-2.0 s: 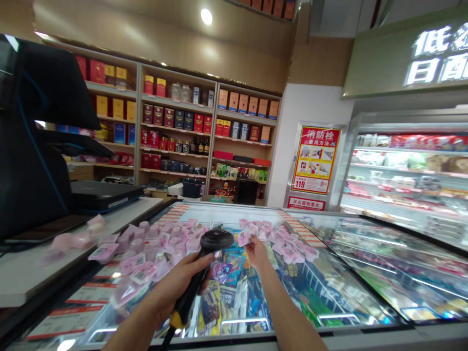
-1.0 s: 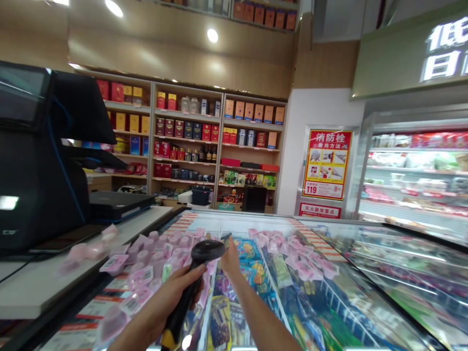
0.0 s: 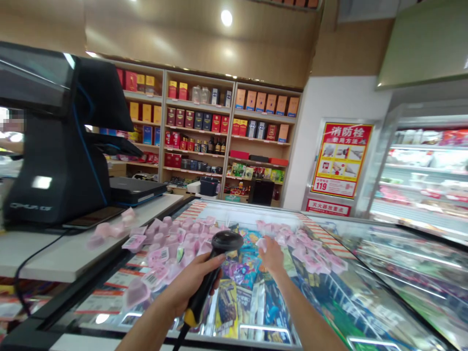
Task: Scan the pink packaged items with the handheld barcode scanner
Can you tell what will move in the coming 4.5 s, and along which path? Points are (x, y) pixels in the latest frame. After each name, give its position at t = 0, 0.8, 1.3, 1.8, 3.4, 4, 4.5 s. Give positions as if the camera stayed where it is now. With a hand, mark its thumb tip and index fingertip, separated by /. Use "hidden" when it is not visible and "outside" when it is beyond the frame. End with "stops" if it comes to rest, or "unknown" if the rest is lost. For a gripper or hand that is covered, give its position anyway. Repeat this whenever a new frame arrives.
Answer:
black and yellow barcode scanner: (214, 264) (227, 265) (214, 256) (218, 246) (229, 244) (234, 243) (230, 256)
pink jelly cup: (261, 244) (257, 243) (232, 244) hidden hidden hidden hidden
left hand: (225, 255)/(223, 266) (237, 258)/(234, 270) (225, 249)/(222, 260) (227, 241)/(225, 252) (237, 241)/(235, 255) (240, 239)/(239, 254) (240, 250)/(238, 265)
right hand: (263, 248)/(263, 238) (258, 249)/(259, 238) (229, 246)/(232, 233) (258, 226)/(262, 219) unknown

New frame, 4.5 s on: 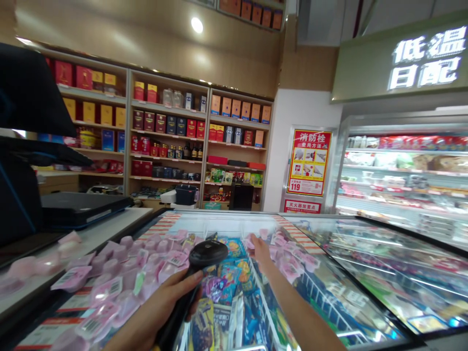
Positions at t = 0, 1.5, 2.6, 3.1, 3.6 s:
black and yellow barcode scanner: (194, 280) (203, 279) (201, 278) (198, 267) (211, 262)
pink jelly cup: hidden (259, 247) (246, 246) (216, 257) (226, 252)
left hand: (205, 271)/(204, 288) (215, 270)/(211, 285) (212, 271)/(211, 283) (210, 256)/(207, 274) (222, 251)/(219, 264)

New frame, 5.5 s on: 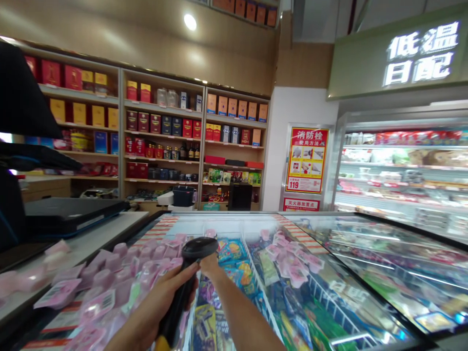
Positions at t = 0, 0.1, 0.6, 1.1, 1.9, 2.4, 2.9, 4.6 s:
black and yellow barcode scanner: (187, 274) (190, 274) (209, 259) (215, 277) (196, 302) (188, 300) (195, 294) (196, 294)
pink jelly cup: hidden hidden hidden hidden (240, 251) (230, 259) (216, 268) hidden
pink jelly cup: hidden hidden hidden hidden hidden (270, 309) (270, 309) (215, 283)
left hand: (201, 263)/(200, 277) (204, 264)/(203, 279) (219, 255)/(218, 269) (228, 270)/(225, 285) (211, 289)/(207, 308) (205, 283)/(202, 300) (210, 281)/(206, 298) (211, 282)/(207, 299)

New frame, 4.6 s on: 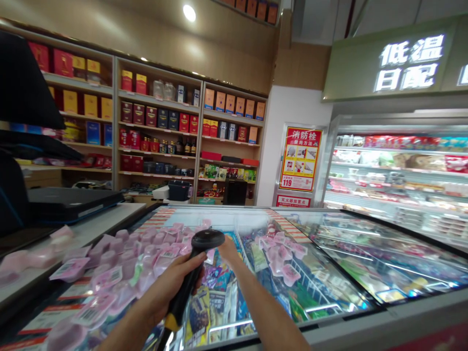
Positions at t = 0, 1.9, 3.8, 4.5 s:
black and yellow barcode scanner: (195, 263) (195, 264) (200, 264) (206, 266)
left hand: (208, 255)/(204, 268) (208, 255)/(204, 268) (214, 255)/(208, 270) (219, 258)/(214, 269)

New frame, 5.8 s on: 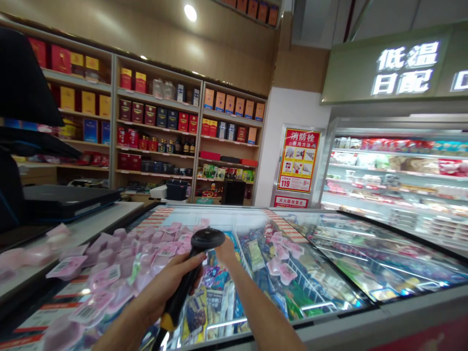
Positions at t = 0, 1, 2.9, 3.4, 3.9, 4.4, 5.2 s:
black and yellow barcode scanner: (195, 263) (198, 266) (202, 269) (196, 268) (198, 268) (210, 268) (193, 267)
pink jelly cup: hidden hidden hidden hidden (281, 253) (274, 250) (231, 243)
left hand: (209, 254)/(203, 270) (210, 257)/(205, 269) (214, 260)/(210, 273) (208, 259)/(204, 272) (212, 258)/(207, 271) (222, 259)/(217, 271) (205, 257)/(200, 270)

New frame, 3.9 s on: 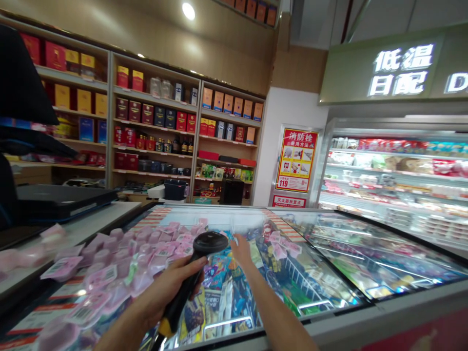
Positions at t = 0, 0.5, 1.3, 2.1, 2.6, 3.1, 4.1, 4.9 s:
black and yellow barcode scanner: (196, 267) (207, 267) (190, 267) (207, 266) (203, 270) (198, 272) (200, 267) (195, 267)
pink jelly cup: (279, 252) (272, 249) (228, 243) hidden hidden hidden hidden hidden
pink jelly cup: hidden hidden hidden hidden (260, 240) (232, 242) hidden hidden
pink jelly cup: hidden hidden hidden hidden hidden (263, 249) (251, 235) (238, 234)
left hand: (209, 257)/(205, 271) (219, 258)/(214, 271) (203, 256)/(198, 269) (220, 257)/(214, 270) (213, 262)/(209, 270) (208, 261)/(203, 272) (213, 258)/(208, 271) (207, 258)/(203, 270)

